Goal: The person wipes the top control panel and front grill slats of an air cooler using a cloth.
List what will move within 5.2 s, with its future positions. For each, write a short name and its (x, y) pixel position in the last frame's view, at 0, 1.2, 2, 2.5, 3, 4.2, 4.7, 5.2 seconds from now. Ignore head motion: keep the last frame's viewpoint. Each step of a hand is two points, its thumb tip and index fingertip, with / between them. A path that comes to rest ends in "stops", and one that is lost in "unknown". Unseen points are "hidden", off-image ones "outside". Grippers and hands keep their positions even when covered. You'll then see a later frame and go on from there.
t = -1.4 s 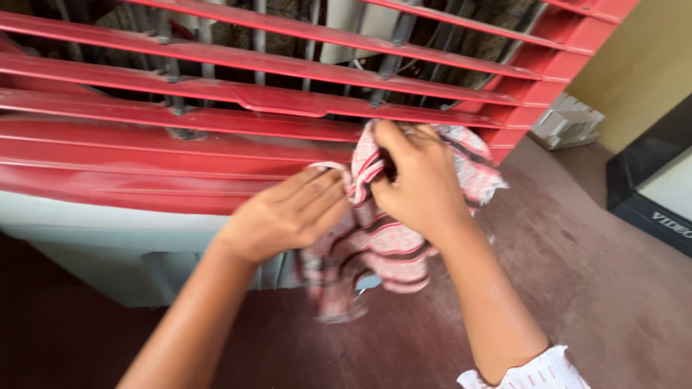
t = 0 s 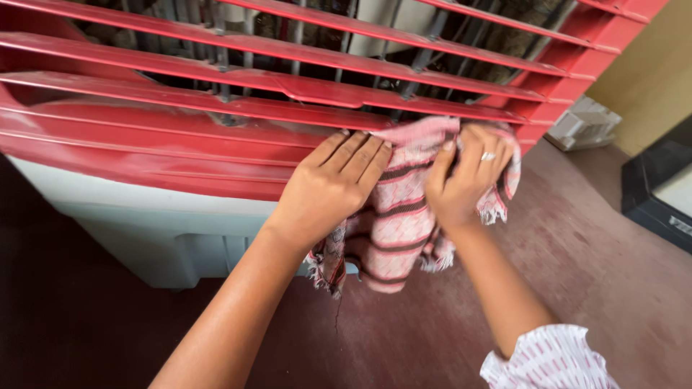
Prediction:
pink striped cloth: (402, 205) (152, 187) (155, 206) (47, 173) (133, 162) (173, 159) (112, 140) (186, 143)
left hand: (362, 177)/(380, 146) (88, 110)/(68, 98) (171, 144)/(125, 100) outside outside (83, 73)/(38, 36) outside (66, 24)/outside
right hand: (450, 141)/(461, 131) (158, 99)/(123, 65) (204, 161)/(179, 79) (149, 181)/(175, 120) (296, 85)/(287, 59) (237, 68)/(217, 58) (178, 72)/(127, 45) (258, 73)/(257, 43)

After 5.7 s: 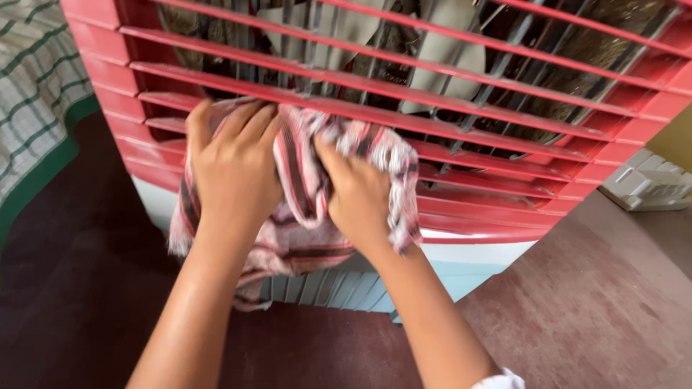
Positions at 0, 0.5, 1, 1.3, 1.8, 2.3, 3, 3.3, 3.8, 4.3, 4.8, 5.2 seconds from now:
pink striped cloth: (303, 200) (403, 233) (281, 201) (337, 193) (310, 182) (355, 195) (377, 207) (374, 211) (309, 183) (355, 179) (342, 171) (446, 191)
left hand: (275, 134)/(276, 123) (339, 193)/(343, 174) (249, 125)/(225, 87) (267, 116)/(238, 71) (307, 109)/(294, 80) (303, 114)/(307, 90) (323, 168)/(313, 158) (305, 177)/(295, 172) (188, 122)/(191, 151) (319, 175)/(313, 154) (305, 173)/(286, 137) (410, 194)/(432, 166)
right hand: (342, 177)/(320, 141) (450, 157)/(471, 133) (296, 128)/(303, 83) (398, 140)/(422, 125) (335, 134)/(341, 93) (421, 147)/(435, 123) (490, 170)/(487, 135) (441, 161)/(449, 109) (361, 102)/(352, 62) (428, 146)/(457, 98) (431, 127)/(416, 91) (583, 162)/(593, 128)

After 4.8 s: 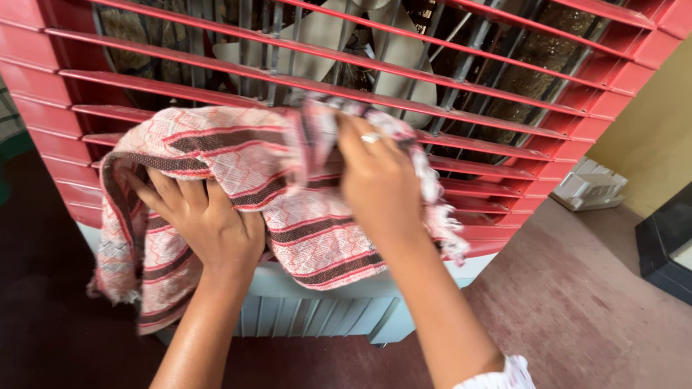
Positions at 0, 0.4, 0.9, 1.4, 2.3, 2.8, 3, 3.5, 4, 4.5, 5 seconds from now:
pink striped cloth: (276, 194) (377, 207) (373, 233) (407, 229) (415, 228) (369, 214) (338, 201) (117, 224) (286, 205) (395, 216) (392, 227)
left hand: (240, 198)/(217, 163) (345, 213)/(363, 185) (362, 208)/(366, 182) (371, 239)/(389, 213) (370, 239)/(396, 217) (355, 217)/(359, 183) (320, 194)/(294, 154) (180, 122)/(150, 65) (272, 172)/(257, 144) (333, 218)/(353, 194) (284, 217)/(316, 186)
right hand: (357, 149)/(338, 116) (491, 175)/(494, 146) (418, 165)/(423, 146) (502, 186)/(522, 167) (557, 175)/(551, 161) (432, 168)/(437, 144) (453, 152)/(471, 148) (327, 218)/(318, 196) (436, 171)/(443, 160) (508, 156)/(519, 127) (545, 147)/(553, 153)

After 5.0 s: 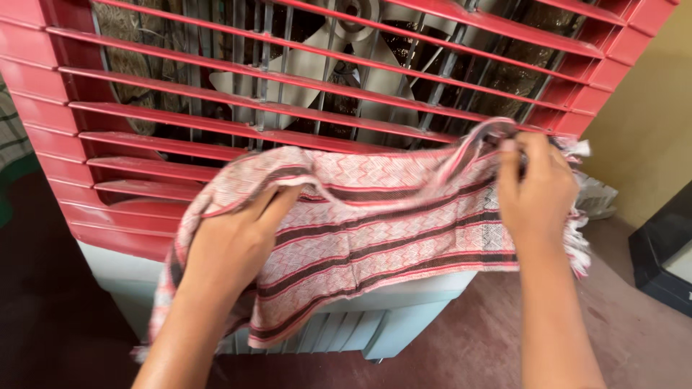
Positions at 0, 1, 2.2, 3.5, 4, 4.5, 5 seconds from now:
pink striped cloth: (368, 221) (324, 220) (268, 184) (251, 143) (232, 154) (260, 155) (228, 169)
left hand: (264, 217)/(292, 186) (287, 222)/(309, 194) (227, 195)/(207, 122) (229, 45)/(204, 56) (225, 53)/(206, 54) (200, 80)/(176, 50) (221, 78)/(207, 70)
right hand: (506, 140)/(514, 145) (356, 123)/(364, 89) (361, 132)/(364, 100) (346, 110)/(367, 84) (268, 91)/(259, 69) (329, 98)/(356, 87) (259, 113)/(257, 98)

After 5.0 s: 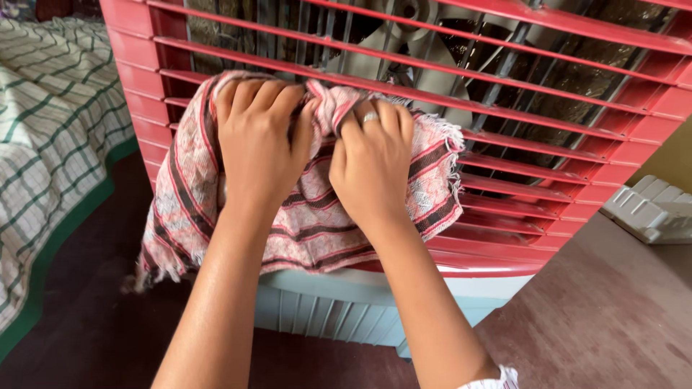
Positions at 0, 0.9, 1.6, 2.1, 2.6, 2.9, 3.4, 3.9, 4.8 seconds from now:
pink striped cloth: (308, 189) (328, 211) (278, 289) (283, 245) (292, 255) (298, 263) (290, 256) (283, 245) (336, 253)
left hand: (312, 101)/(300, 92) (228, 164)/(221, 149) (240, 246)/(213, 244) (236, 200)/(193, 175) (246, 191)/(238, 174) (276, 206)/(271, 185) (246, 233)/(220, 214) (235, 216)/(209, 192) (308, 209)/(292, 190)
right hand: (343, 135)/(343, 119) (364, 203)/(374, 182) (288, 275)/(288, 265) (324, 246)/(318, 245) (332, 234)/(325, 234) (322, 256)/(316, 258) (312, 255)/(313, 242) (323, 213)/(332, 195) (359, 233)/(374, 199)

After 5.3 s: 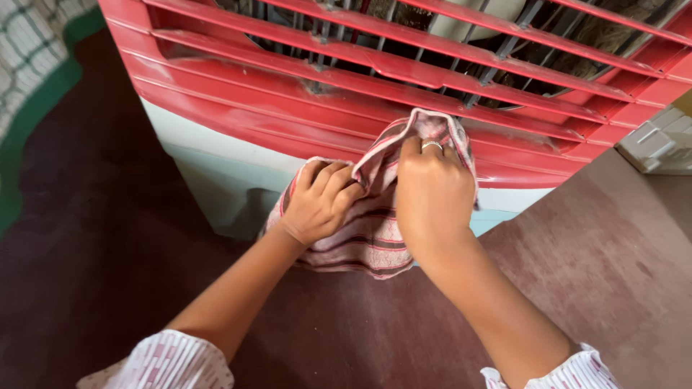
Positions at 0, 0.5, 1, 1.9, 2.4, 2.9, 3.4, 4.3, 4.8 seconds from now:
pink striped cloth: (373, 205) (337, 239) (403, 223) (311, 210) (409, 205) (343, 191) (375, 222) (420, 237) (570, 224)
left hand: (354, 196)/(359, 184) (344, 175)/(345, 159) (373, 196)/(380, 186) (267, 115)/(268, 88) (265, 112)/(267, 84) (274, 118)/(271, 84) (276, 121)/(268, 88) (292, 131)/(273, 98) (412, 219)/(448, 218)
right hand: (423, 169)/(420, 156) (346, 198)/(362, 172) (460, 116)/(455, 116) (312, 147)/(310, 104) (408, 191)/(417, 186) (383, 144)/(386, 108) (393, 124)/(400, 122) (464, 197)/(449, 182) (497, 185)/(498, 145)

